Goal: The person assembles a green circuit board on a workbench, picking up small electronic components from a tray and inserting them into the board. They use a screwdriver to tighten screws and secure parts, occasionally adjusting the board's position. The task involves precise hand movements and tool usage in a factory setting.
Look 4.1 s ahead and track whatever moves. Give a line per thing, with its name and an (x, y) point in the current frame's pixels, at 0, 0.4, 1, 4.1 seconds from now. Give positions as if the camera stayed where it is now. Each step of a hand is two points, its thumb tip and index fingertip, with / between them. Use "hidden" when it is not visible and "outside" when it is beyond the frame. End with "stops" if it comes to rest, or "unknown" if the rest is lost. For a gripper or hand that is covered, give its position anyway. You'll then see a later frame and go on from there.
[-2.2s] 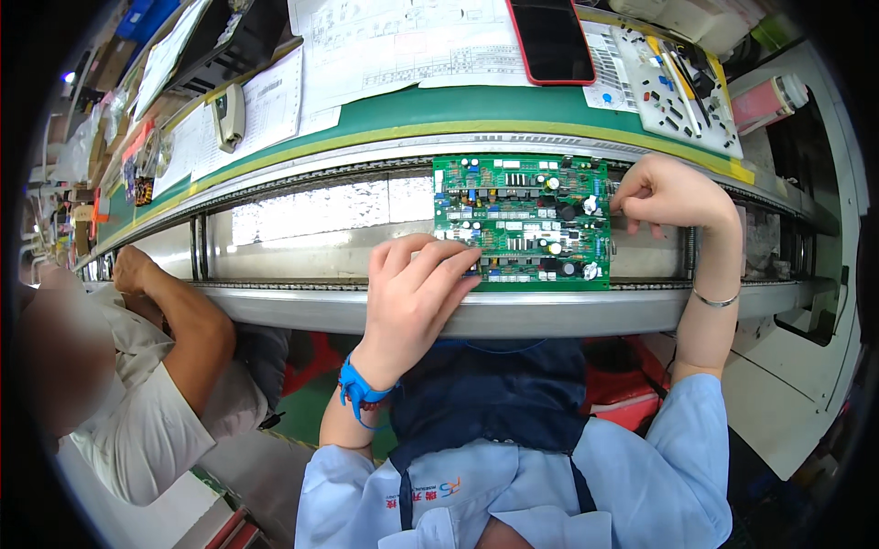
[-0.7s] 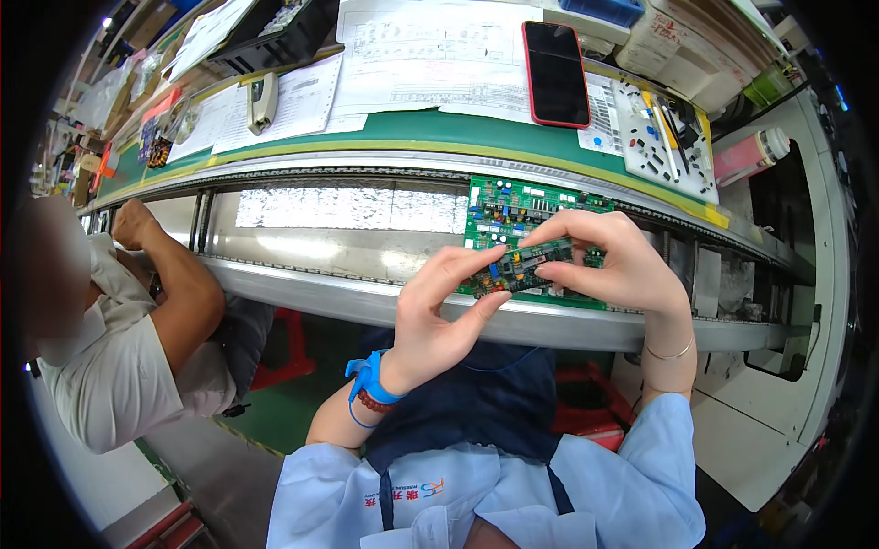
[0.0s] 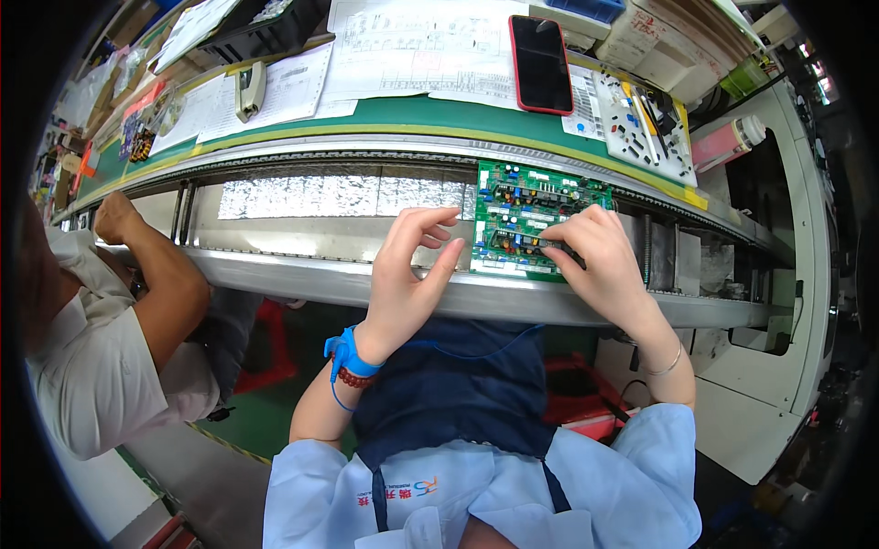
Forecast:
large green circuit board: (541, 221) (541, 221) (541, 221) (502, 215)
small narrow circuit board module: (526, 246) (534, 246) (482, 257) (482, 257)
left hand: (459, 246)/(456, 212) (457, 247)/(464, 224) (459, 255)/(467, 232) unknown
right hand: (552, 253)/(551, 241) (558, 253)/(556, 241) (609, 240)/(606, 216) (605, 243)/(586, 246)

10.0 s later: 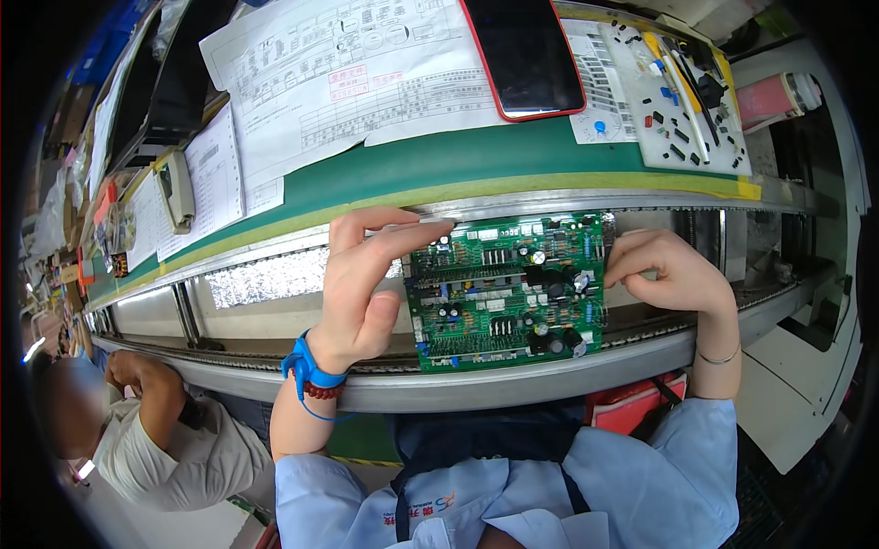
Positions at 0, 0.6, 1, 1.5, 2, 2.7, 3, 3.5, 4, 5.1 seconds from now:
large green circuit board: (508, 292) (502, 291) (496, 291) (491, 291) (479, 292) (476, 284) (474, 285) (477, 285) (486, 291) (494, 289)
left hand: (399, 298)/(436, 226) (392, 301)/(430, 234) (381, 300)/(423, 235) (382, 302)/(420, 240) (384, 307)/(423, 243) (500, 448)/(499, 326) (517, 431)/(507, 318) (513, 413)/(507, 312) (370, 427)/(416, 302) (376, 398)/(414, 282)
right hand: (633, 283)/(613, 281) (626, 284)/(608, 283) (621, 287)/(603, 284) (617, 290)/(599, 286) (610, 294)/(588, 287) (604, 294)/(582, 286) (605, 296)/(583, 290) (591, 307)/(584, 293) (577, 298)/(600, 292) (582, 257)/(603, 289)

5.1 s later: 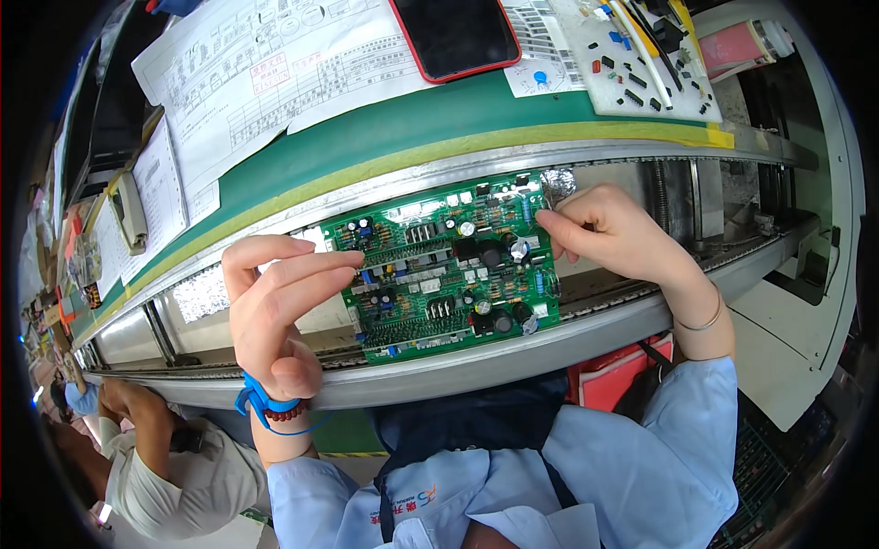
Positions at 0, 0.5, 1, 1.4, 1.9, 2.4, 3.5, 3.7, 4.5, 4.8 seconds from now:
large green circuit board: (446, 266) (457, 268) (453, 268) (455, 269) (456, 271) (458, 271) (459, 269) (457, 271) (421, 294) (441, 281)
left hand: (301, 402)/(344, 270) (274, 341)/(325, 248) (249, 301)/(309, 229) (238, 302)/(300, 226) (243, 301)/(303, 229) (241, 301)/(304, 228) (243, 303)/(308, 229) (246, 309)/(309, 233) (272, 292)/(326, 236) (265, 297)/(323, 236)
right hand: (538, 222)/(567, 254) (552, 251)/(571, 252) (552, 297)/(562, 262) (549, 280)/(566, 257) (542, 262)/(574, 254) (543, 261)/(575, 253) (549, 266)/(568, 254) stops

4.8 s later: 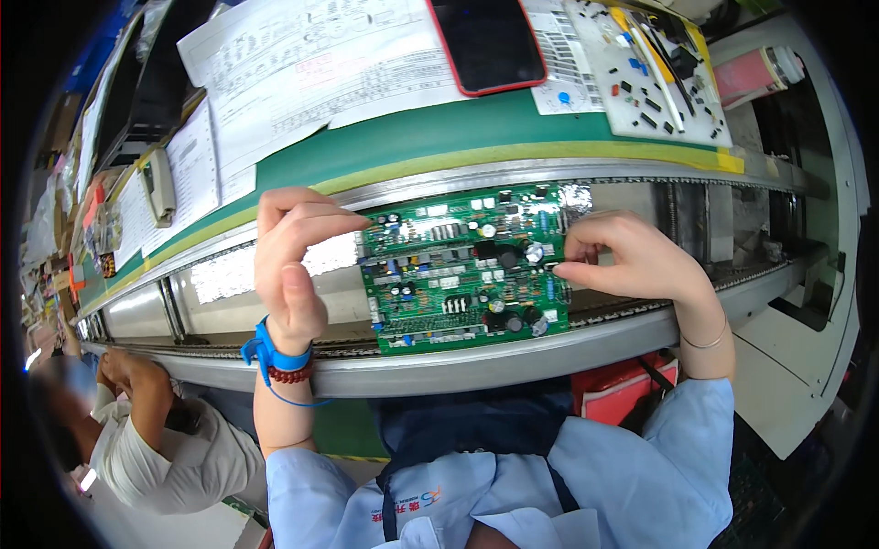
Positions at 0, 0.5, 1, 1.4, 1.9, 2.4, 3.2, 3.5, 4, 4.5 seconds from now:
large green circuit board: (466, 266) (475, 266) (473, 265) (470, 268) (424, 342) (447, 419) stops
left hand: (299, 269)/(354, 225) (292, 271)/(349, 225) (293, 272)/(348, 224) (294, 272)/(349, 225) (298, 222)/(345, 205) (296, 204)/(341, 192) (261, 177)/(320, 166) (263, 176)/(320, 166) (266, 173)/(322, 166) (271, 177)/(329, 170)
right hand: (564, 277)/(582, 267) (560, 279)/(584, 268) (564, 276)/(582, 267) (569, 267)/(598, 265) (583, 269)/(566, 269) (596, 256)/(580, 251) (547, 278)/(527, 246) (558, 270)/(539, 239) (574, 269)/(559, 241) (638, 297)/(633, 280)

